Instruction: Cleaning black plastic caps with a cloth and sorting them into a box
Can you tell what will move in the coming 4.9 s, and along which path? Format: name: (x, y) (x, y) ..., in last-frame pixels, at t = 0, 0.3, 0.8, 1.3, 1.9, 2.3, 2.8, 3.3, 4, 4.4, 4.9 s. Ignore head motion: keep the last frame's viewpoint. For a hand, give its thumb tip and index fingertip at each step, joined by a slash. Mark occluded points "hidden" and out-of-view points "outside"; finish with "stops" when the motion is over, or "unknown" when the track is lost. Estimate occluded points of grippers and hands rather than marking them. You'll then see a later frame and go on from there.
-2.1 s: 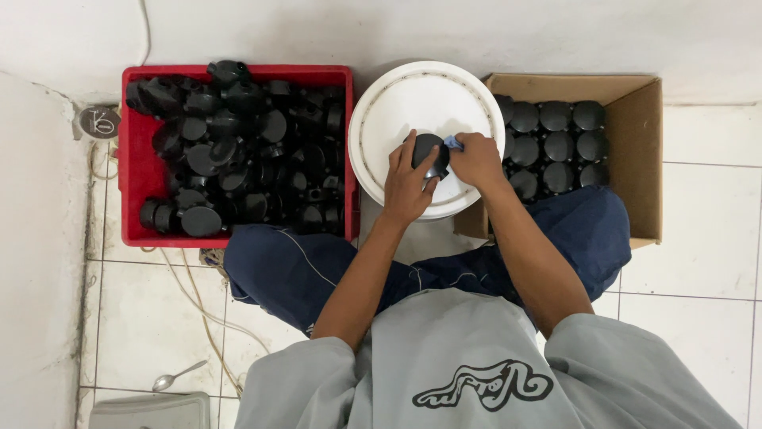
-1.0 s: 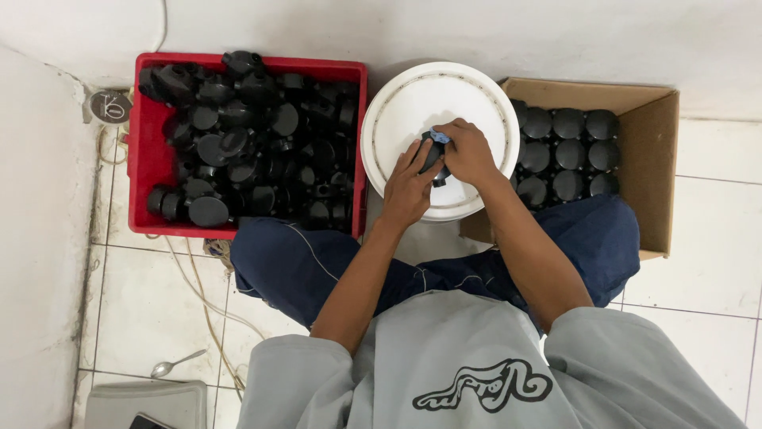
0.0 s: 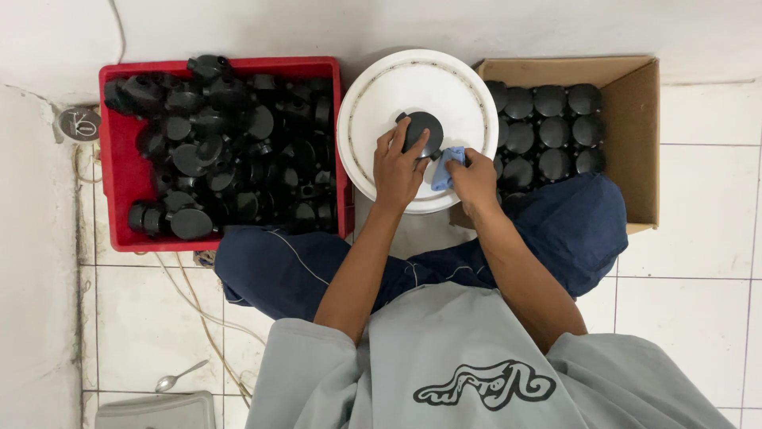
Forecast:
blue cloth: (448, 168) (439, 167) (434, 174) (440, 166) (442, 161) (432, 159) (445, 158) (453, 154) (455, 139) (441, 142) (451, 130)
left hand: (426, 158)/(427, 132) (425, 155)/(426, 127) (418, 157)/(424, 131) (420, 156)/(423, 130) (422, 149)/(420, 123) (425, 145)/(420, 120) (427, 145)/(419, 120) (413, 153)/(422, 113) (419, 141)/(414, 112) (421, 144)/(418, 115) (424, 142)/(423, 116)
right hand: (452, 165)/(452, 159) (442, 161)/(441, 157) (435, 170)/(432, 157) (448, 156)/(438, 158) (442, 156)/(444, 151) (436, 159)/(436, 150) (444, 151)/(440, 145) (448, 142)/(453, 139) (450, 134)/(454, 128) (443, 150)/(434, 124) (457, 141)/(445, 112)

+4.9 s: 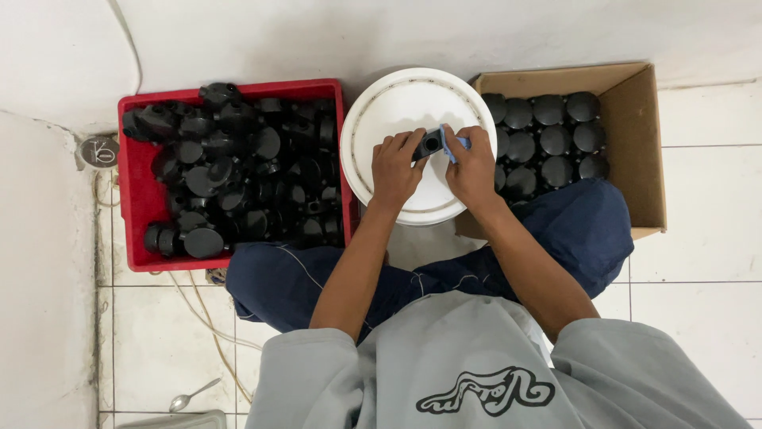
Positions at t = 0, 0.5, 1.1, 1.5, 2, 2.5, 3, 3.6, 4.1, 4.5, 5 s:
black plastic cap: (429, 143) (429, 142) (433, 141) (438, 143) (446, 148) (446, 150) (446, 148) (441, 146) stops
blue cloth: (451, 143) (449, 147) (455, 144) (463, 146) (465, 167) (472, 151) (476, 159) (451, 160) (445, 176) (441, 150) (462, 163)
left hand: (426, 155)/(424, 130) (425, 156)/(423, 131) (427, 157)/(424, 131) (427, 159)/(432, 131) (435, 162)/(444, 141) (432, 162)/(447, 140) (435, 162)/(445, 134) (433, 163)/(433, 136) (431, 160)/(424, 135) stops
right hand: (458, 153)/(444, 126) (455, 156)/(439, 131) (458, 155)/(451, 126) (465, 155)/(464, 129) (459, 161)/(456, 158) (478, 163)/(459, 160) (477, 149)/(474, 153) (455, 174)/(454, 146) (450, 187)/(441, 163) (441, 166)/(433, 142) (468, 171)/(460, 149)

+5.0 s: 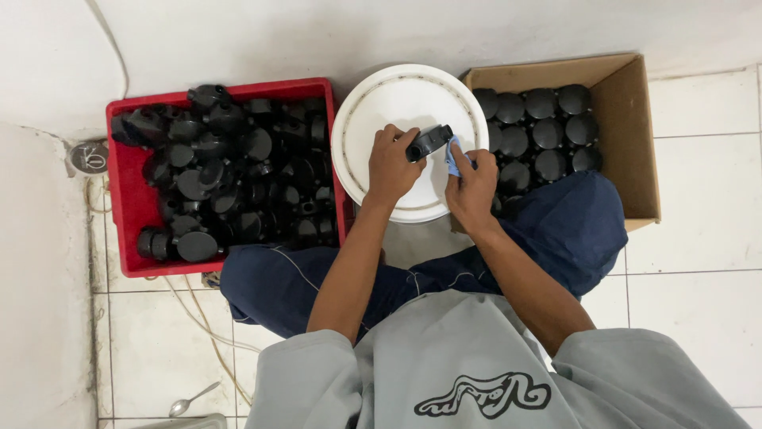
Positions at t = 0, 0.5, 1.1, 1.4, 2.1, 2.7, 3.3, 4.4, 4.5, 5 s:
blue cloth: (454, 157) (466, 139) (456, 133) (455, 143) (448, 148) (451, 150) (443, 149) (437, 140) (437, 139) (457, 138)
left hand: (421, 159)/(417, 132) (421, 165)/(421, 135) (419, 165)/(419, 135) (418, 165)/(420, 136) (418, 164)/(422, 135) (414, 162)/(420, 135) (415, 162)/(419, 136) (430, 163)/(431, 142) (428, 163)/(431, 140) (425, 156)/(425, 132)
right hand: (460, 166)/(451, 143) (474, 148)/(463, 127) (446, 134)/(452, 121) (462, 126)/(452, 128) (447, 137)/(450, 140) (457, 137)/(464, 131) (445, 153)/(444, 132) (441, 142)/(446, 137) (450, 128)/(450, 137) (473, 136)/(477, 127)

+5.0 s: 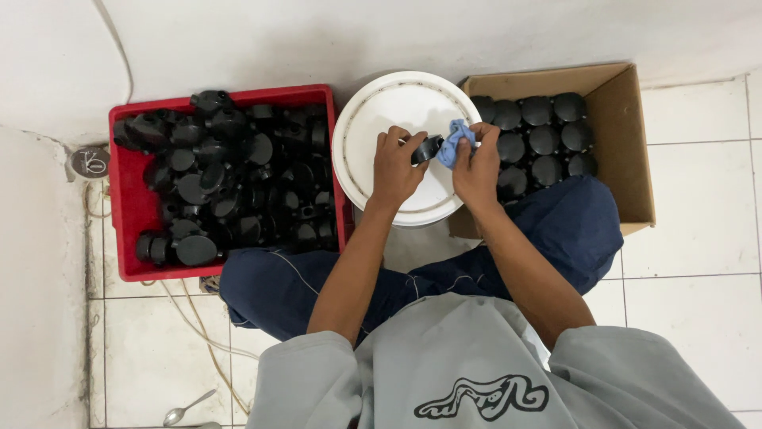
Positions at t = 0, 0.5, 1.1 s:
black plastic cap: (427, 149) (426, 152) (416, 136)
blue cloth: (455, 142) (454, 140) (428, 163)
left hand: (424, 159)/(424, 136) (424, 160)/(424, 138) (406, 148)/(417, 127)
right hand: (470, 140)/(475, 131) (440, 157)/(449, 144) (434, 156)/(437, 159)

